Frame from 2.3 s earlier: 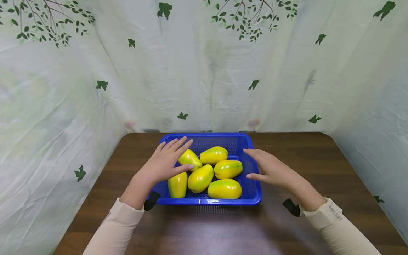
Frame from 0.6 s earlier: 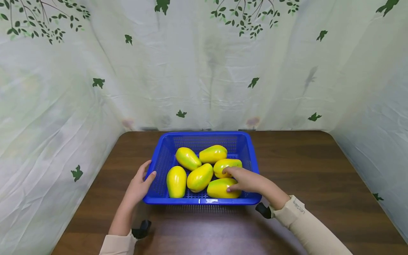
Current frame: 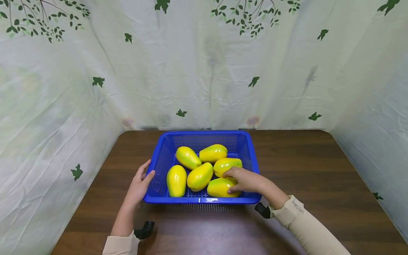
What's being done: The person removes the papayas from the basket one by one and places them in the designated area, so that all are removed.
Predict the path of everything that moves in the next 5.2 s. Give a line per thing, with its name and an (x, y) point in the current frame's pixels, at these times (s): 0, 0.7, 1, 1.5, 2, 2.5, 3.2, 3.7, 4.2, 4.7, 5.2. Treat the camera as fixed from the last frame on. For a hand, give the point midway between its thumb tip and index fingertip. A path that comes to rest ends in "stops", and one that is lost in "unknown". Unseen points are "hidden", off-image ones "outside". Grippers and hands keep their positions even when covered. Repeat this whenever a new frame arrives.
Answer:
yellow-green papaya: (224, 188) (221, 186) (220, 183) (220, 176) (227, 167) (235, 160) (248, 153) (255, 151) (262, 148) (266, 149) (267, 153)
right hand: (219, 184) (218, 182) (218, 179) (221, 174) (228, 166) (237, 162) (251, 157) (257, 155) (264, 154) (267, 154) (268, 157)

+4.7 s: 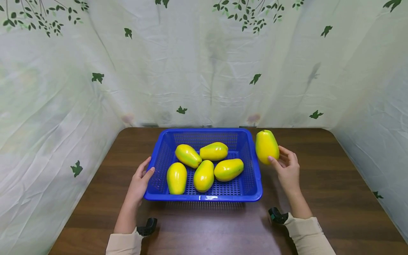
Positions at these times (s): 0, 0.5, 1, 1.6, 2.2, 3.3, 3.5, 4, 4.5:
yellow-green papaya: (267, 147) (268, 150) (268, 154) (268, 157) (267, 159) (266, 159) stops

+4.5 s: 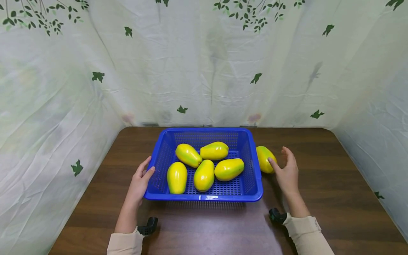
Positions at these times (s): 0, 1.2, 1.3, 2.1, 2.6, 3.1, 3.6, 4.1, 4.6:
right hand: (270, 153) (271, 143) (270, 142) (262, 137) (251, 133) (242, 130) (233, 132) (227, 139) (222, 143)

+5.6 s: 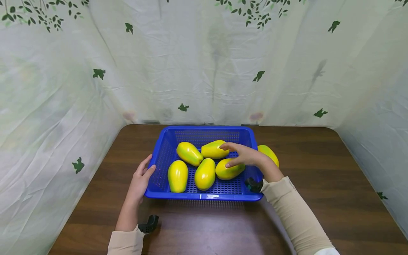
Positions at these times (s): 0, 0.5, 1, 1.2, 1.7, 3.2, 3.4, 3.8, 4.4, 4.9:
yellow-green papaya: (230, 169) (230, 169) (229, 168) (229, 168) (229, 168) (221, 154) (220, 150) (223, 146) (234, 141) (245, 137)
right hand: (217, 156) (216, 162) (216, 166) (216, 166) (216, 166) (212, 149) (214, 145) (218, 140) (231, 135) (243, 131)

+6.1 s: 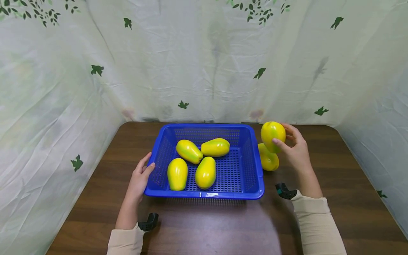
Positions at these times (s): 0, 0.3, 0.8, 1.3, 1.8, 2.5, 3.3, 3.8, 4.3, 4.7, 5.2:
yellow-green papaya: (273, 137) (281, 141) (287, 147) (287, 152) (285, 157) (284, 157) (278, 158) stops
right hand: (272, 132) (280, 134) (287, 140) (286, 144) (284, 148) (284, 149) (281, 150) (281, 147) (282, 142) (282, 136) (281, 130)

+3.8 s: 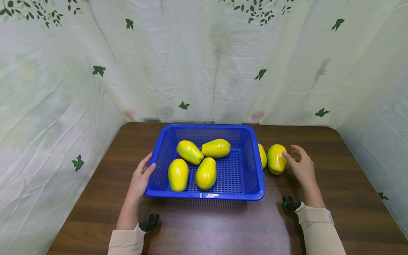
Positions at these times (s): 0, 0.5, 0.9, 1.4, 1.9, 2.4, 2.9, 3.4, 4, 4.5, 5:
right hand: (282, 149) (283, 143) (283, 137) (282, 131) (275, 122) (262, 117) (241, 117) (224, 123) (212, 130) (210, 135) (210, 141)

